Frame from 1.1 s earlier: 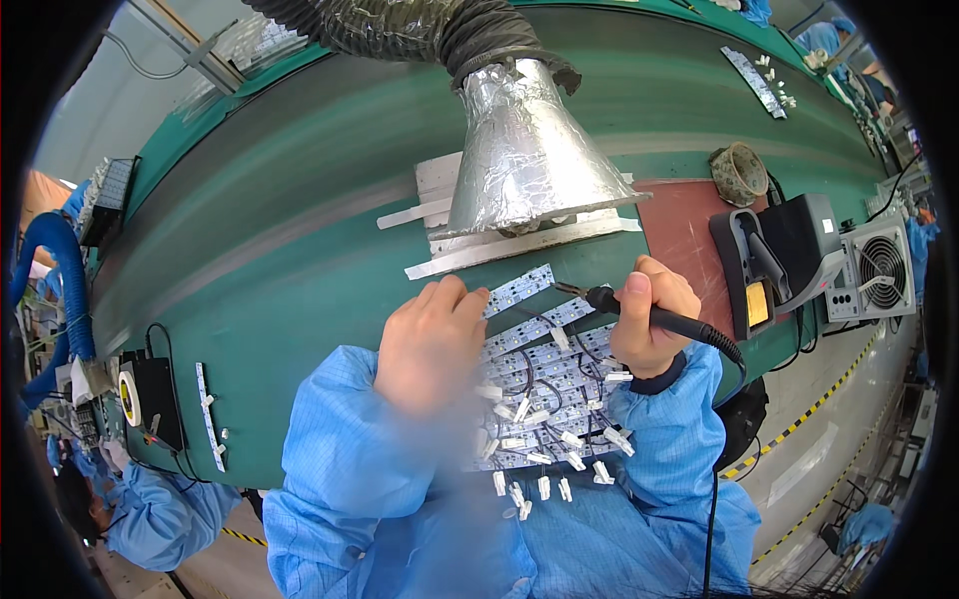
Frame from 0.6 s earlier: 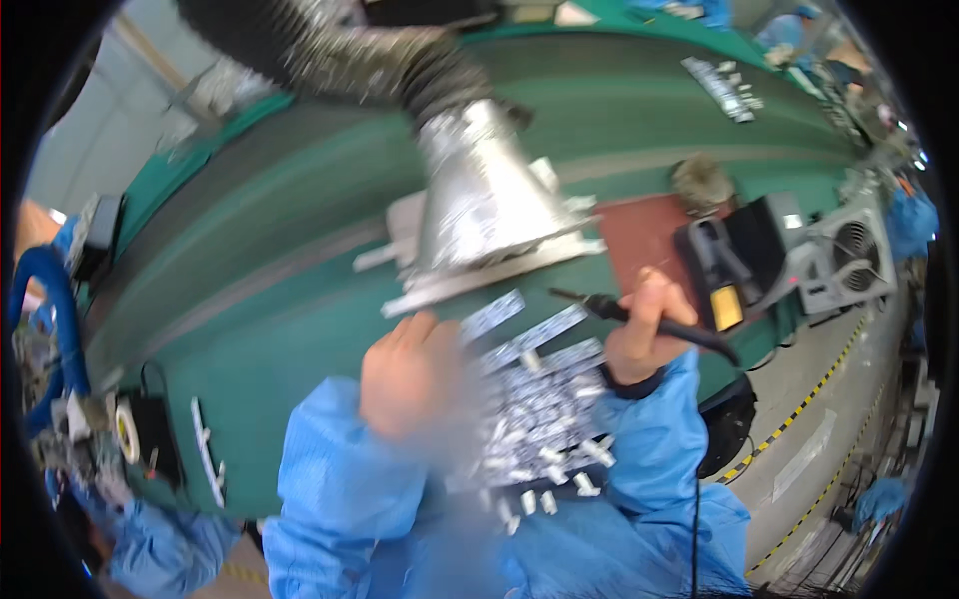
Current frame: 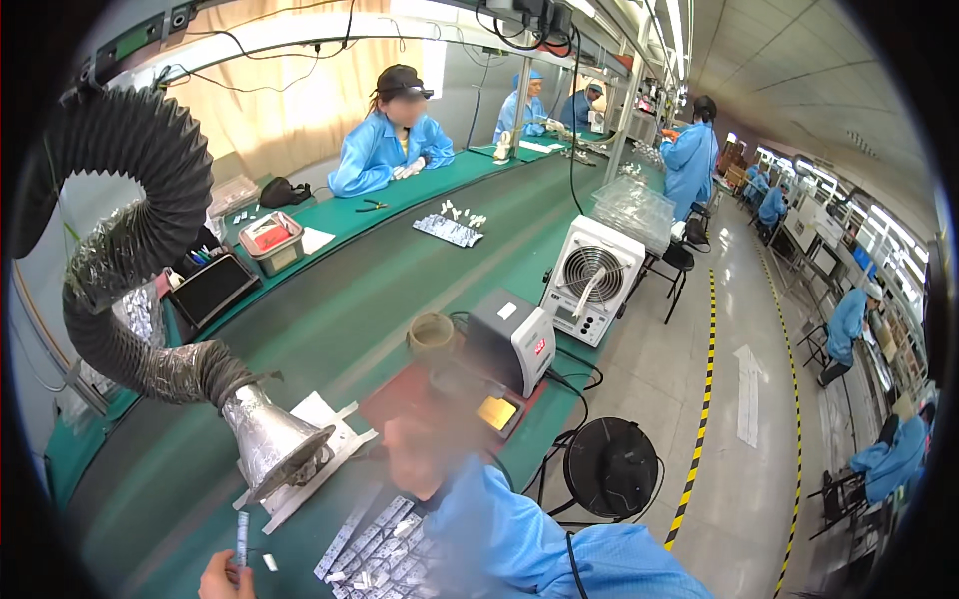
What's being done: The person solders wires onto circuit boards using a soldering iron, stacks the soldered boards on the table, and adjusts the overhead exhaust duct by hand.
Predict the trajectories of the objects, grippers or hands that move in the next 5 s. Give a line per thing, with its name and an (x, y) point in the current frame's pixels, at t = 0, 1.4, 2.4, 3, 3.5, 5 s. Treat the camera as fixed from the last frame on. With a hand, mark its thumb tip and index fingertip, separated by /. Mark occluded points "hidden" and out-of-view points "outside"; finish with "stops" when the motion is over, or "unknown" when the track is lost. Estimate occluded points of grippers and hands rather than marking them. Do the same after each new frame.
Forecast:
black soldering iron: hidden hidden (379, 529) (363, 537) (365, 539) (379, 493)
white circuit board strip with wires: (345, 533) (320, 526) (291, 513) stops
left hand: (242, 569)/(227, 553) (316, 552)/(319, 544) (320, 545)/(308, 522) stops
right hand: (388, 423)/(401, 447) (404, 418)/(405, 438) (349, 519)/(366, 521) (338, 531)/(353, 529) (338, 532)/(350, 532) (355, 479)/(373, 489)

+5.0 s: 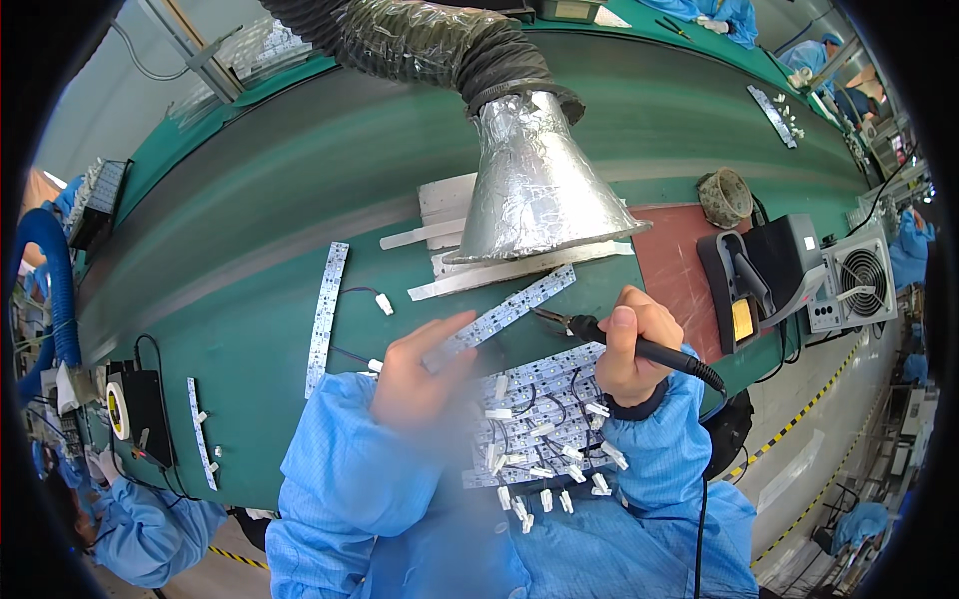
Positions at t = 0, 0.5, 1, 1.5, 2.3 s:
black soldering iron: (629, 343) (679, 307) (668, 305) (681, 299) (700, 290)
right hand: (614, 308)/(616, 329) (692, 272)/(671, 300) (662, 266)/(650, 295) unknown

